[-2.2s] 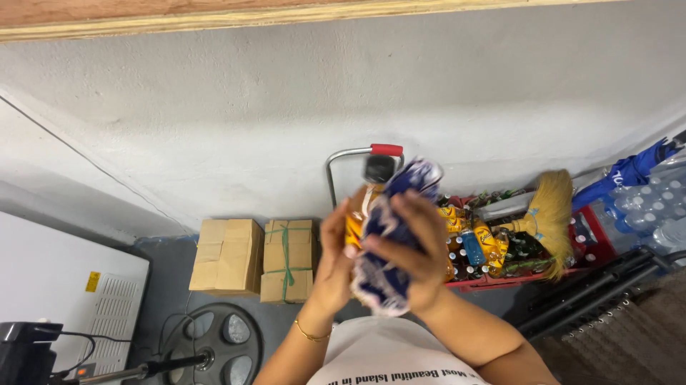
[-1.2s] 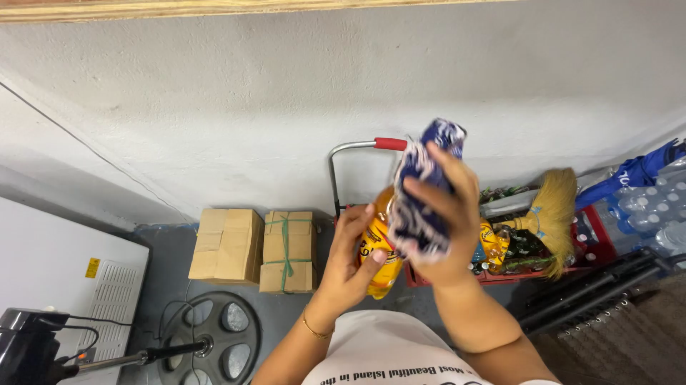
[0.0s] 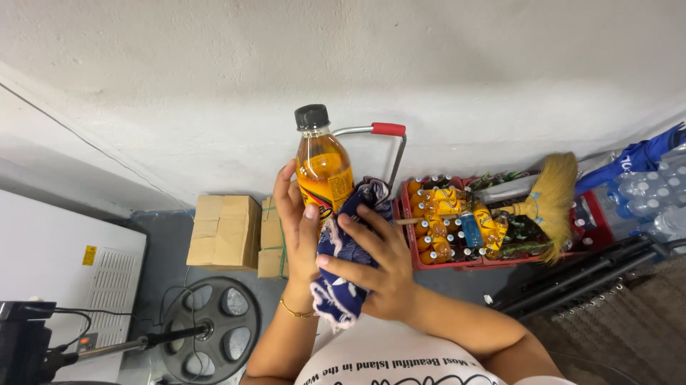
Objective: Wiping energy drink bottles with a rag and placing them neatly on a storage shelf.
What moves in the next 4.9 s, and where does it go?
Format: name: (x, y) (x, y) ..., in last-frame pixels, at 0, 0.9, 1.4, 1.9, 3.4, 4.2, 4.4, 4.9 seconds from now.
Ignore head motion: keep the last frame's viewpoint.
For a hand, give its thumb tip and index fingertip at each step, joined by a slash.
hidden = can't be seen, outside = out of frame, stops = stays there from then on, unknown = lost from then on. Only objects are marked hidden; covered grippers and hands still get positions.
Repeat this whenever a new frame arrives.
navy and white patterned rag: (349, 257) (374, 236) (399, 231) (413, 162) outside outside outside outside
yellow Cobra energy drink bottle: (324, 180) (355, 183) (347, 204) (341, 143) outside outside outside outside
left hand: (318, 209)/(295, 163) (341, 215)/(328, 176) (347, 242)/(315, 183) (351, 193)/(299, 95) outside outside outside outside
right hand: (324, 280)/(322, 256) (342, 261)/(348, 227) (367, 254)/(376, 175) (367, 198)/(373, 90) outside outside outside outside

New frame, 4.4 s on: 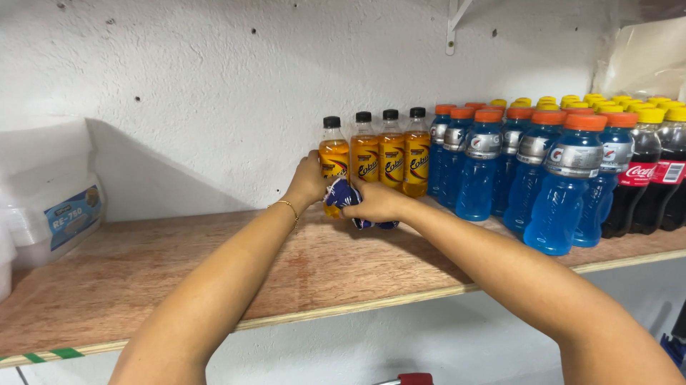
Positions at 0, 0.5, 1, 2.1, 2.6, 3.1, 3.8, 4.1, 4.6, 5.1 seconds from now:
navy and white patterned rag: (345, 197) (344, 198) (347, 196) (492, 252) outside outside outside outside outside outside
yellow Cobra energy drink bottle: (334, 167) (336, 163) (338, 162) (361, 186) hidden hidden hidden hidden hidden hidden
left hand: (338, 179)/(320, 156) (332, 185)/(321, 169) (335, 184)/(324, 168) (447, 215)/(448, 199) outside/(634, 372) outside outside outside outside outside
right hand: (339, 218)/(352, 181) (335, 215)/(352, 178) (339, 214)/(355, 178) (476, 286)/(472, 210) outside/(634, 355) outside outside outside outside outside

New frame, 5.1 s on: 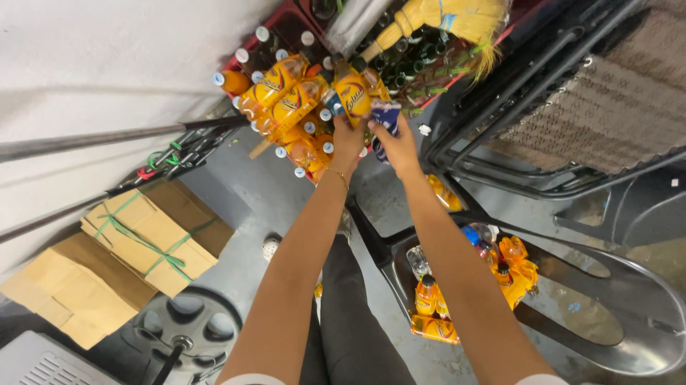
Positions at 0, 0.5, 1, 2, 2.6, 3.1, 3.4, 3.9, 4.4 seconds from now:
navy and white patterned rag: (384, 122) (383, 141) (384, 218) hidden hidden hidden hidden hidden hidden
yellow Cobra energy drink bottle: (352, 94) (368, 112) (322, 245) outside hidden hidden hidden outside hidden
left hand: (369, 113)/(351, 114) (366, 163)/(351, 133) (300, 274)/(297, 221) outside unknown
right hand: (369, 122)/(380, 114) (359, 145)/(390, 113) (318, 242)/(354, 190) unknown

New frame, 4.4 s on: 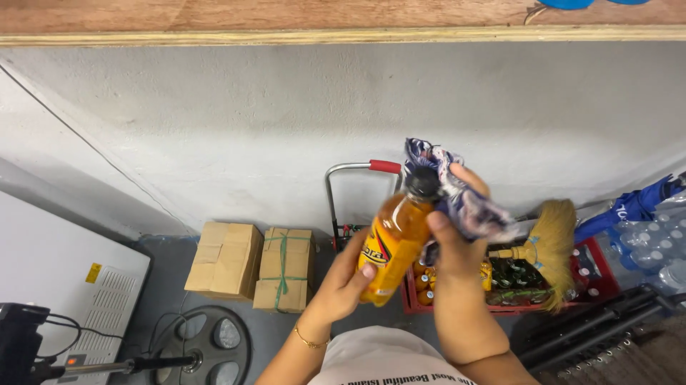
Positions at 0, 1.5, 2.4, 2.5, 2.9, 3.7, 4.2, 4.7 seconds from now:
navy and white patterned rag: (456, 196) (331, 285) (350, 283) (375, 267) (447, 242) (359, 286) (443, 250) (398, 281)
yellow Cobra energy drink bottle: (394, 237) (296, 197) (339, 205) (356, 213) (367, 282) (351, 196) (379, 237) (353, 208)
left hand: (373, 266)/(381, 231) (280, 228)/(293, 192) (326, 239)/(328, 208) (348, 252)/(345, 215) (348, 256)/(381, 271) (336, 232)/(338, 199) (393, 291)/(379, 213) (341, 244)/(328, 191)
right hand: (434, 224)/(454, 174) (311, 299)/(302, 275) (322, 289)/(325, 263) (342, 272)/(357, 248) (410, 276)/(405, 231) (333, 280)/(331, 267) (360, 276)/(401, 228) (359, 272)/(394, 209)

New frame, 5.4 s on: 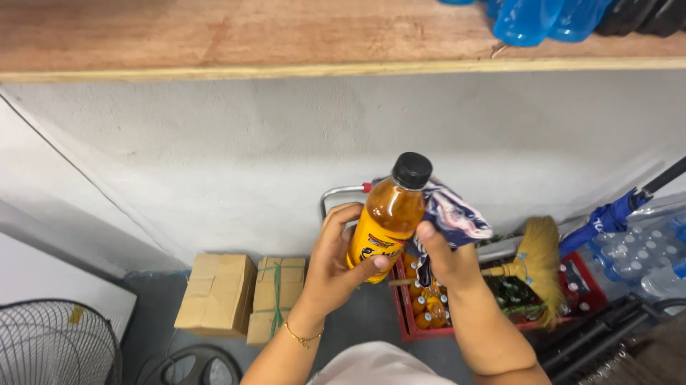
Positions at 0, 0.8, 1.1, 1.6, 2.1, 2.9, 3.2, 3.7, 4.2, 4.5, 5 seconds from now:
navy and white patterned rag: (450, 217) (424, 133) (423, 71) outside outside outside outside outside outside outside outside
yellow Cobra energy drink bottle: (386, 221) (368, 125) (361, 50) outside outside outside outside outside outside outside outside
left hand: (395, 258)/(373, 208) (362, 150)/(340, 90) (357, 93)/(335, 29) outside outside outside outside outside outside outside outside
right hand: (397, 217)/(401, 190) (369, 165)/(375, 134) (367, 108)/(379, 70) outside outside outside outside outside outside outside outside

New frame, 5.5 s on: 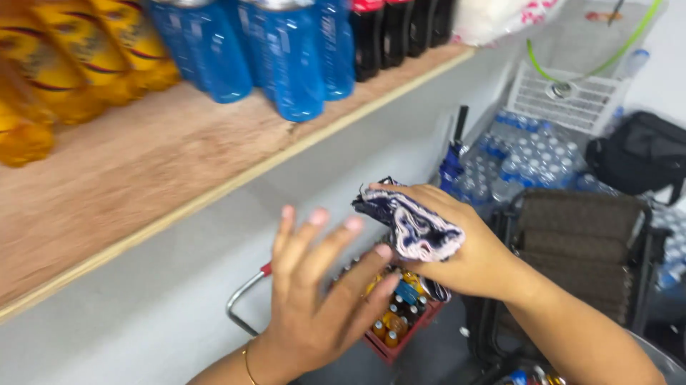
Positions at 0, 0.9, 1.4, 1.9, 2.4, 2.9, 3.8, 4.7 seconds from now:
navy and white patterned rag: (413, 227) (451, 263) (410, 291) (385, 271) (389, 260) (417, 255) (399, 222) (389, 315)
yellow Cobra energy drink bottle: hidden (362, 280) (362, 280) (362, 280) (371, 274) (403, 302) (371, 281) (339, 313)
left hand: (391, 278)/(381, 245) (417, 271)/(415, 260) (390, 311)/(379, 314) (372, 272)/(359, 260) (377, 280)/(367, 261) (411, 299)/(397, 281) (401, 301)/(362, 275) (361, 345)/(349, 319)
right hand: (392, 268)/(377, 194) (436, 273)/(442, 253) (398, 289)/(407, 287) (375, 271)/(385, 269) (376, 257)/(390, 259) (408, 262)/(409, 252) (384, 252)/(380, 217) (367, 347)/(364, 317)

